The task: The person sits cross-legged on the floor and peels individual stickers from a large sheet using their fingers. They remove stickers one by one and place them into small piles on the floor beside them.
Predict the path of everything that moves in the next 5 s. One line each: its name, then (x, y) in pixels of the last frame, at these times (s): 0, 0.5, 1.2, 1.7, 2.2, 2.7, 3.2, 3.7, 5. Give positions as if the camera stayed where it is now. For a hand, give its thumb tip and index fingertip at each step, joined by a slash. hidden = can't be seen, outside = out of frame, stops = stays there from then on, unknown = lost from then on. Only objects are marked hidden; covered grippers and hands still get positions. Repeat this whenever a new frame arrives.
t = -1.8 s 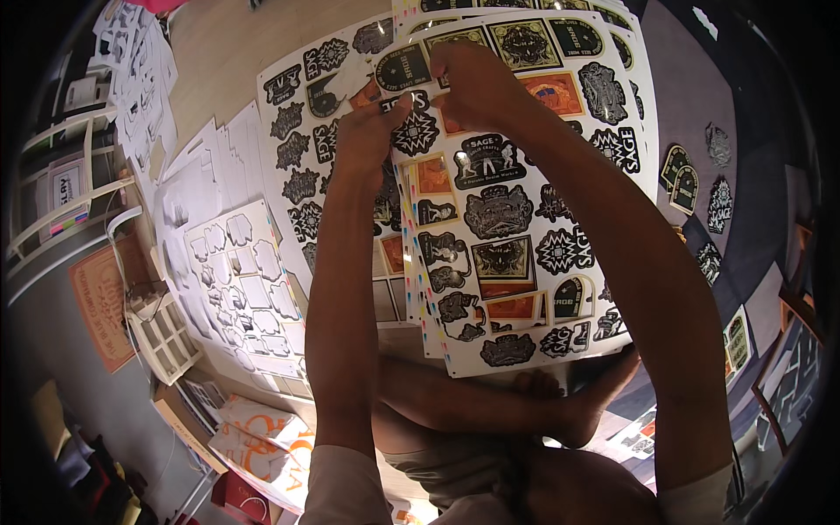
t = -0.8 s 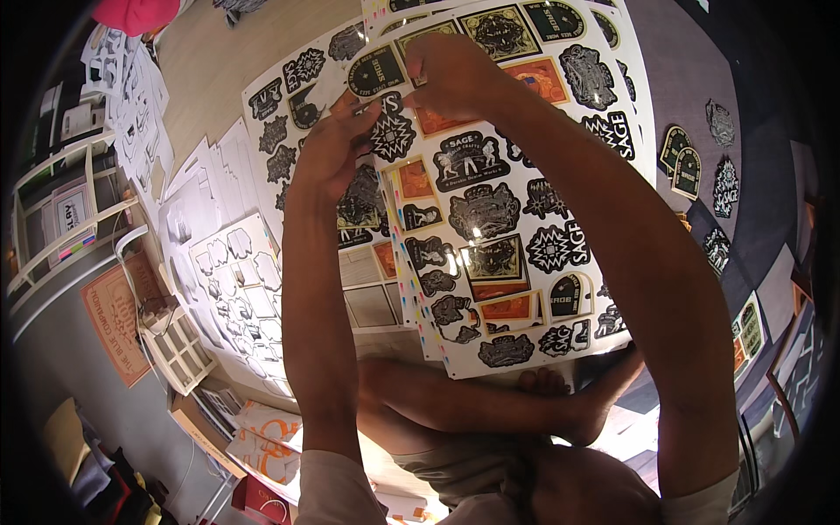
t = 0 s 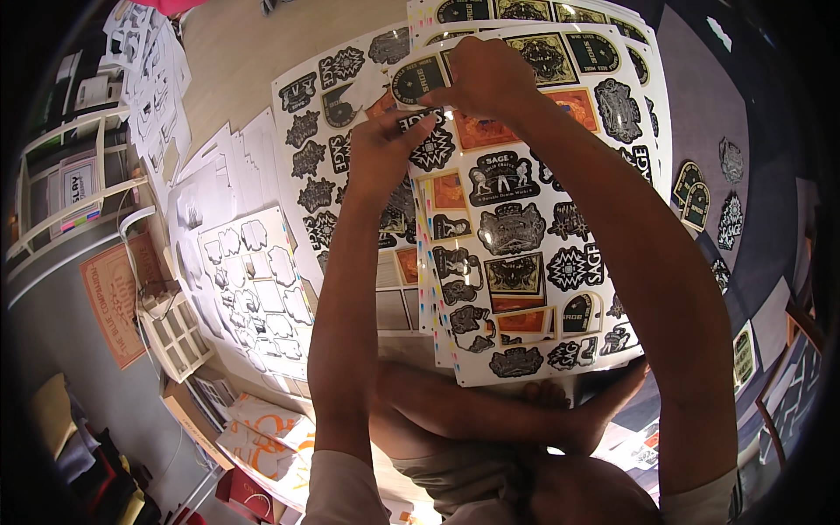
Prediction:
left hand: (431, 120)/(429, 114) (427, 125)/(426, 118) (431, 118)/(429, 113) (436, 132)/(429, 114) (439, 136)/(434, 125) (428, 140)/(425, 129) (418, 144)/(423, 132) (411, 164)/(404, 159) (428, 169)/(424, 166)
right hand: (426, 99)/(464, 73) (465, 123)/(461, 115) (472, 151)/(451, 131) (470, 150)/(452, 131) (472, 151)/(452, 132) (472, 157)/(454, 138) (469, 143)/(465, 130) (434, 154)/(455, 146) (444, 147)/(470, 138)

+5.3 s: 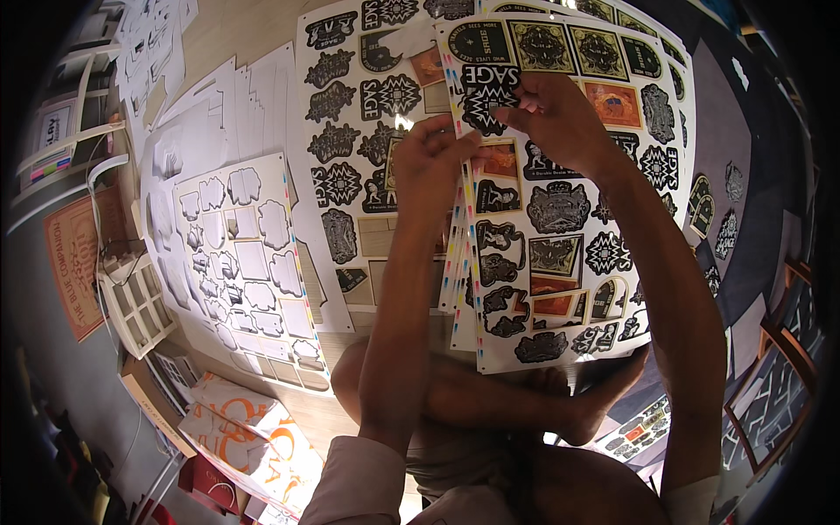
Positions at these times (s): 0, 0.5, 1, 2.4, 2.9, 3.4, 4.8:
large printed sticker sheet: (576, 193) (573, 192) (573, 193) (538, 180) (565, 191) (553, 190) (548, 201)
black SAGE starburst sticker: (490, 100) (481, 98) (499, 73) (717, 233) (722, 233) stops
left hand: (476, 131)/(460, 121) (481, 134)/(469, 123) (478, 134)/(469, 125) (445, 116)/(447, 118) (479, 112)/(480, 115) (482, 107)/(466, 94) (491, 107)/(471, 102)
right hand: (496, 116)/(518, 114) (490, 112)/(505, 106) (502, 86)/(515, 93) (723, 250)/(720, 243) (719, 204)/(733, 204) (553, 110)/(555, 87) (521, 145)/(540, 90)

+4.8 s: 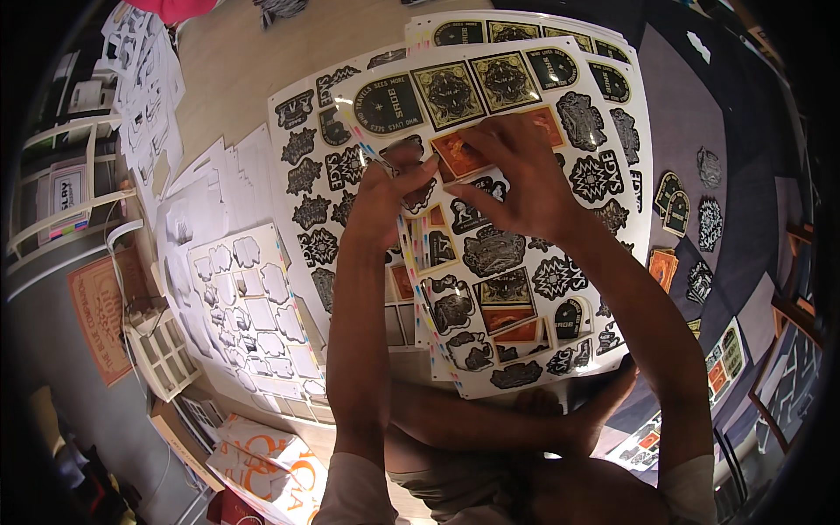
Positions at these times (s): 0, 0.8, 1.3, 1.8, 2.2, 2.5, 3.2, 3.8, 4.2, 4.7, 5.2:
orange rectangular stickers: (463, 152) (460, 149) (534, 120) (518, 238) (544, 311) (663, 280) stops
left hand: (432, 159)/(419, 155) (425, 154)/(417, 155) (430, 152)/(416, 146) (508, 255)/(511, 215) (533, 288)/(522, 248) (493, 266)/(479, 228) (475, 204)/(462, 189) (497, 115)/(495, 123) (513, 114)/(502, 118) (516, 125)/(504, 125) (507, 190)/(495, 144)
right hand: (461, 189)/(468, 135) (479, 187)/(468, 165) (555, 125)/(550, 133) (526, 293)/(518, 268) (561, 308)/(560, 279) (663, 290)/(659, 284) (661, 225)/(676, 206) (594, 111)/(599, 117) (622, 117)/(606, 111) (607, 121)/(601, 115) (610, 117)/(612, 104)

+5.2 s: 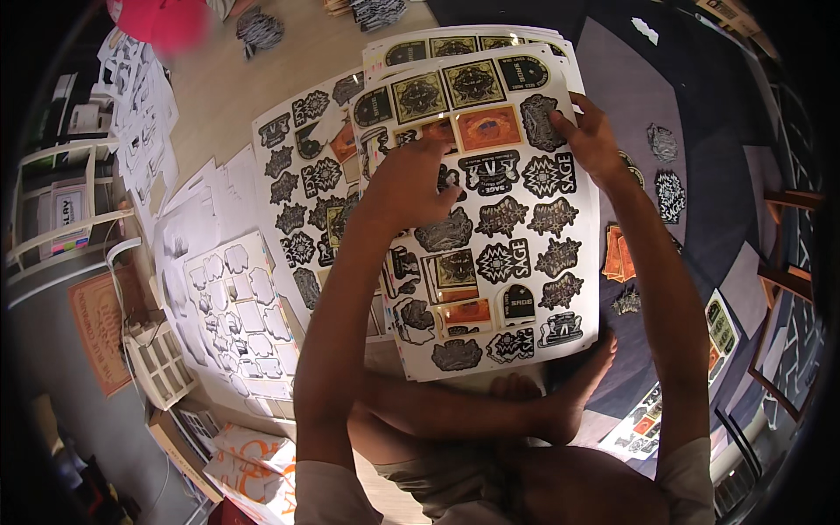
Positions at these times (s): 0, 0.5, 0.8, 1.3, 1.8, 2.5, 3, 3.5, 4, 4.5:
black SAGE sticker with white figures: (438, 190) (438, 190) (438, 190) (438, 190) (438, 190) (438, 190) (438, 190) (444, 183) (440, 183) (462, 166)
left hand: (457, 189)/(445, 149) (398, 210)/(387, 182) (396, 265)/(403, 235) (399, 260)/(407, 236) (419, 244)/(413, 219) (415, 191)/(414, 202) (419, 184)/(418, 192) (419, 178)/(428, 184) (417, 181)/(426, 185) (415, 173)/(434, 182)
right hand: (549, 111)/(554, 99) (563, 104)/(566, 91) (556, 109)/(569, 95) (556, 110)/(565, 93) (565, 117)/(566, 103) (573, 111)/(573, 92) (457, 190)/(453, 162) (441, 209)/(446, 167) (444, 205)/(440, 168) (472, 177)/(477, 162)

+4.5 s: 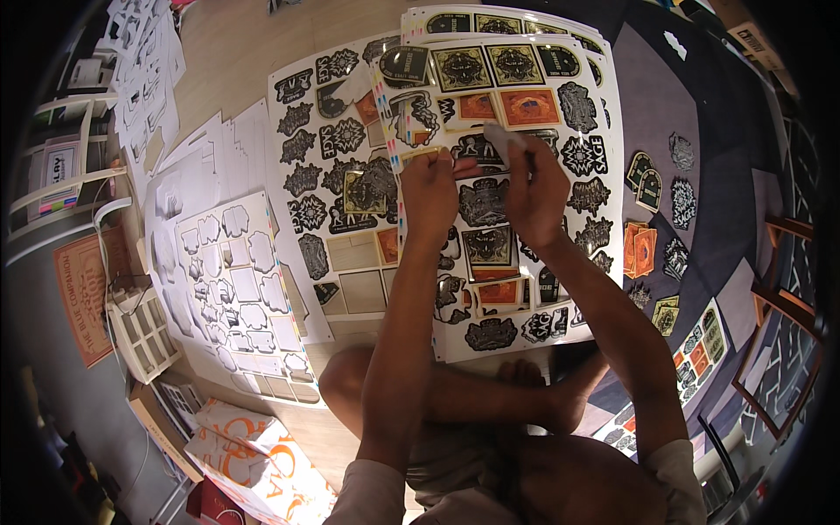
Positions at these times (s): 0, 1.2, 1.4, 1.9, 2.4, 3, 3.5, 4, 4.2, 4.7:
black SAGE sticker with white figures: (501, 142) (476, 159) (473, 159) (524, 270) (571, 309) (677, 260) stops
left hand: (447, 144)/(464, 156) (469, 154)/(468, 166) (467, 154)/(466, 163) (514, 247)/(513, 238) (550, 351)/(550, 285) (425, 319)/(399, 305) (458, 355)/(421, 335) (451, 355)/(423, 334) (435, 329)/(428, 320) (438, 324)/(430, 318)
right hand: (507, 155)/(512, 141) (516, 165)/(515, 144) (519, 156)/(516, 138) (534, 268)/(530, 258) (596, 319)/(580, 300) (655, 278)/(664, 268) (508, 321)/(498, 322) (508, 329)/(493, 336) (506, 331)/(494, 338) (596, 296)/(605, 292)

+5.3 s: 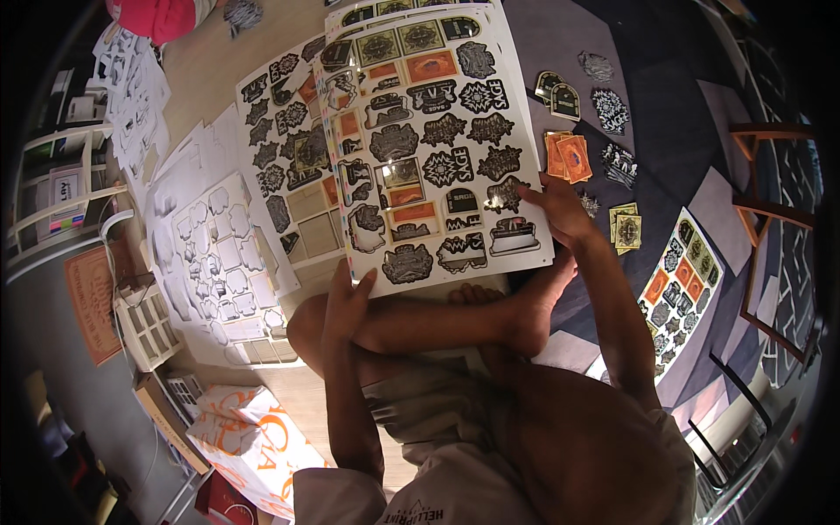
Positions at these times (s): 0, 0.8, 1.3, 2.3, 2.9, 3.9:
left hand: (372, 268)/(357, 255) (512, 213)/(497, 175) (517, 216)/(495, 172) (494, 198)/(492, 171) (517, 280)/(517, 249) (434, 206)/(450, 203)
right hand: (519, 188)/(512, 180) (515, 192)/(507, 183) (512, 198)/(507, 186) (524, 190)/(513, 194) (539, 186)/(523, 196) (516, 192)/(527, 192)

